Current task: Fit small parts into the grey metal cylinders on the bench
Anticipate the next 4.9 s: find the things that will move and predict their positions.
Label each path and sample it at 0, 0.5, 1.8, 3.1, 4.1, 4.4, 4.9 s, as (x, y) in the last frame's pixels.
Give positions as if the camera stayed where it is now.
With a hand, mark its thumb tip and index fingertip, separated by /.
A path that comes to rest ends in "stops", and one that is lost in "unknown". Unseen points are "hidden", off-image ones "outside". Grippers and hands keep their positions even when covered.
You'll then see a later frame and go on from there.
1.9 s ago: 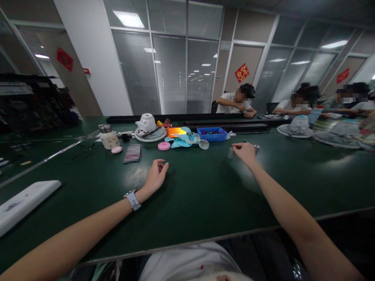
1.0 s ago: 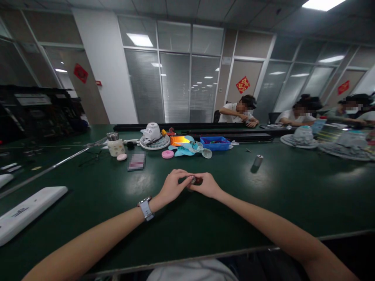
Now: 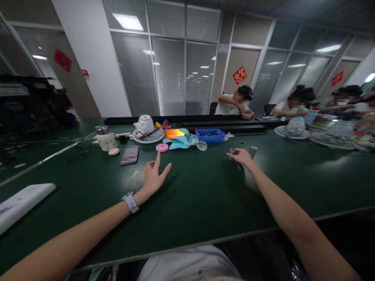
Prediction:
grey metal cylinder: (232, 152) (232, 155) (232, 155) (188, 174) (237, 152) stops
small dark metal part: (175, 176) hidden hidden (187, 168) (177, 176) (177, 176) hidden
left hand: (169, 165)/(160, 155) (159, 164)/(150, 160) (162, 166)/(153, 162) (185, 165)/(186, 164) (163, 163)/(156, 160) stops
right hand: (227, 153)/(231, 152) (176, 177)/(170, 170) (235, 148)/(233, 146) (185, 182)/(185, 174) unknown

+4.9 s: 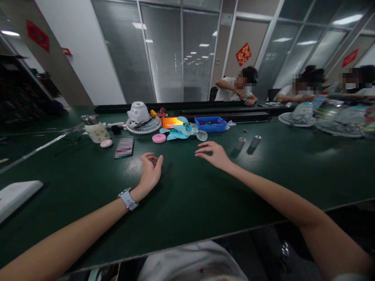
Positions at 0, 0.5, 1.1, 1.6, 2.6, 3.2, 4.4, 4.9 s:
grey metal cylinder: (240, 144) (240, 144) (240, 144) (236, 140) (186, 171) (204, 153) (239, 144) (239, 144)
left hand: (162, 156)/(153, 154) (163, 157)/(153, 154) (163, 157)/(154, 154) (165, 158)/(158, 153) (187, 166)/(188, 164) (178, 168)/(176, 164) (165, 157)/(160, 154) (166, 158)/(161, 155)
right hand: (198, 154)/(196, 152) (242, 136)/(243, 136) (242, 136)/(243, 137) (227, 143)/(229, 141) (182, 178)/(181, 171) (200, 157)/(200, 151) (187, 162)/(185, 161) (240, 136)/(240, 136)

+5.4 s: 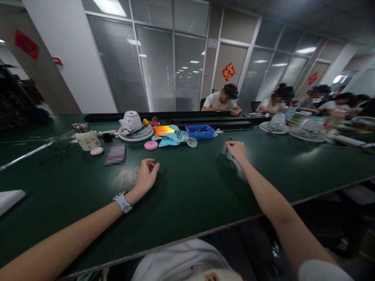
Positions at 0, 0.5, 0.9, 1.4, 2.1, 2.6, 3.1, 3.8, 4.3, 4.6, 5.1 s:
grey metal cylinder: (225, 149) (215, 146) (177, 171) (179, 168) (223, 149) (223, 149) (223, 149) (223, 149) (222, 146) (196, 150) (191, 155)
left hand: (158, 163)/(153, 160) (163, 165)/(160, 160) (176, 170)/(178, 166) (168, 169)/(168, 169) (153, 160)/(147, 157) (155, 161)/(149, 159) (156, 161)/(150, 160) (157, 162)/(151, 160) (158, 165)/(151, 161) (152, 150)/(152, 145) (159, 135)/(159, 128)
right hand: (227, 143)/(227, 143) (209, 150)/(212, 148) (172, 180)/(172, 175) (176, 174)/(176, 166) (213, 149)/(224, 139) (173, 177)/(165, 177) (225, 140)/(223, 136) (222, 143)/(222, 140) (215, 150)/(218, 148) (190, 163)/(189, 157) (186, 169)/(185, 165)

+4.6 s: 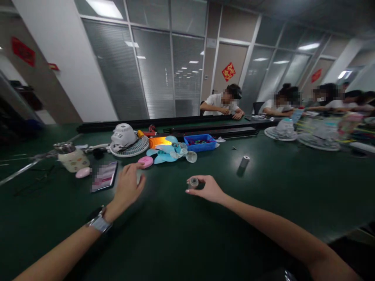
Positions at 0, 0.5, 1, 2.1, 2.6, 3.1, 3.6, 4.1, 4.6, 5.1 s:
grey metal cylinder: (193, 183) (188, 184) (188, 187) (188, 188) (184, 193) (228, 168) stops
left hand: (143, 175)/(144, 167) (154, 150)/(154, 141) (153, 151)/(154, 145) (183, 186)/(185, 176) (171, 191)/(173, 189) (158, 189)/(159, 184) (146, 191)/(146, 191) (148, 193)/(146, 192) stops
right hand: (187, 191)/(186, 181) (183, 197)/(182, 190) (183, 200)/(183, 192) (183, 198)/(182, 192) (179, 203)/(179, 192) (220, 169)/(223, 166) (169, 206)/(169, 192) (209, 166)/(208, 165) (225, 160)/(226, 160) (225, 162)/(227, 162)

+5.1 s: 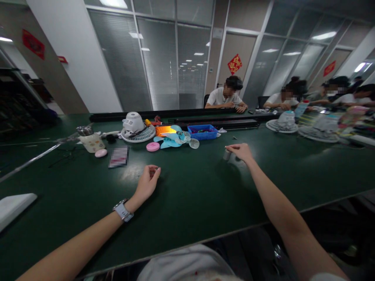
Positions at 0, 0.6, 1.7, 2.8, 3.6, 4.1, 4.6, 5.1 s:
grey metal cylinder: (227, 155) (228, 152) (177, 178) (227, 152) (227, 152) (227, 152) (227, 152) (200, 159)
left hand: (160, 169)/(157, 168) (161, 170)/(157, 168) (168, 173)/(169, 172) (158, 168)/(154, 166) (159, 169)/(156, 166) (159, 169)/(155, 166) (160, 170)/(157, 166) (167, 173)/(168, 167)
right hand: (226, 147)/(228, 148) (225, 158)/(225, 151) (173, 187)/(173, 176) (174, 189)/(166, 181) (230, 146)/(227, 141) (230, 146)/(226, 142) (226, 147)/(227, 142) (198, 162)/(199, 153)

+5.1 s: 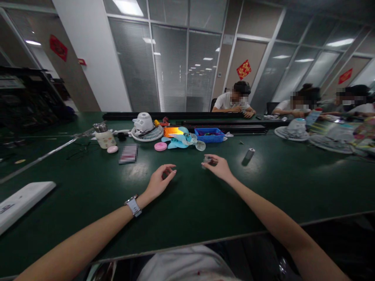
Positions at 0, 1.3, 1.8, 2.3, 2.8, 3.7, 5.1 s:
grey metal cylinder: (207, 161) (224, 152) (233, 156) (233, 156) (233, 156) (233, 156) (195, 171)
left hand: (175, 172)/(175, 167) (173, 172)/(172, 167) (167, 168)/(164, 165) stops
right hand: (205, 164)/(206, 156) (217, 156)/(220, 151) (224, 155)/(236, 147) (178, 187)/(172, 183) (222, 152)/(219, 143) (234, 151)/(232, 146) (191, 174)/(192, 168)

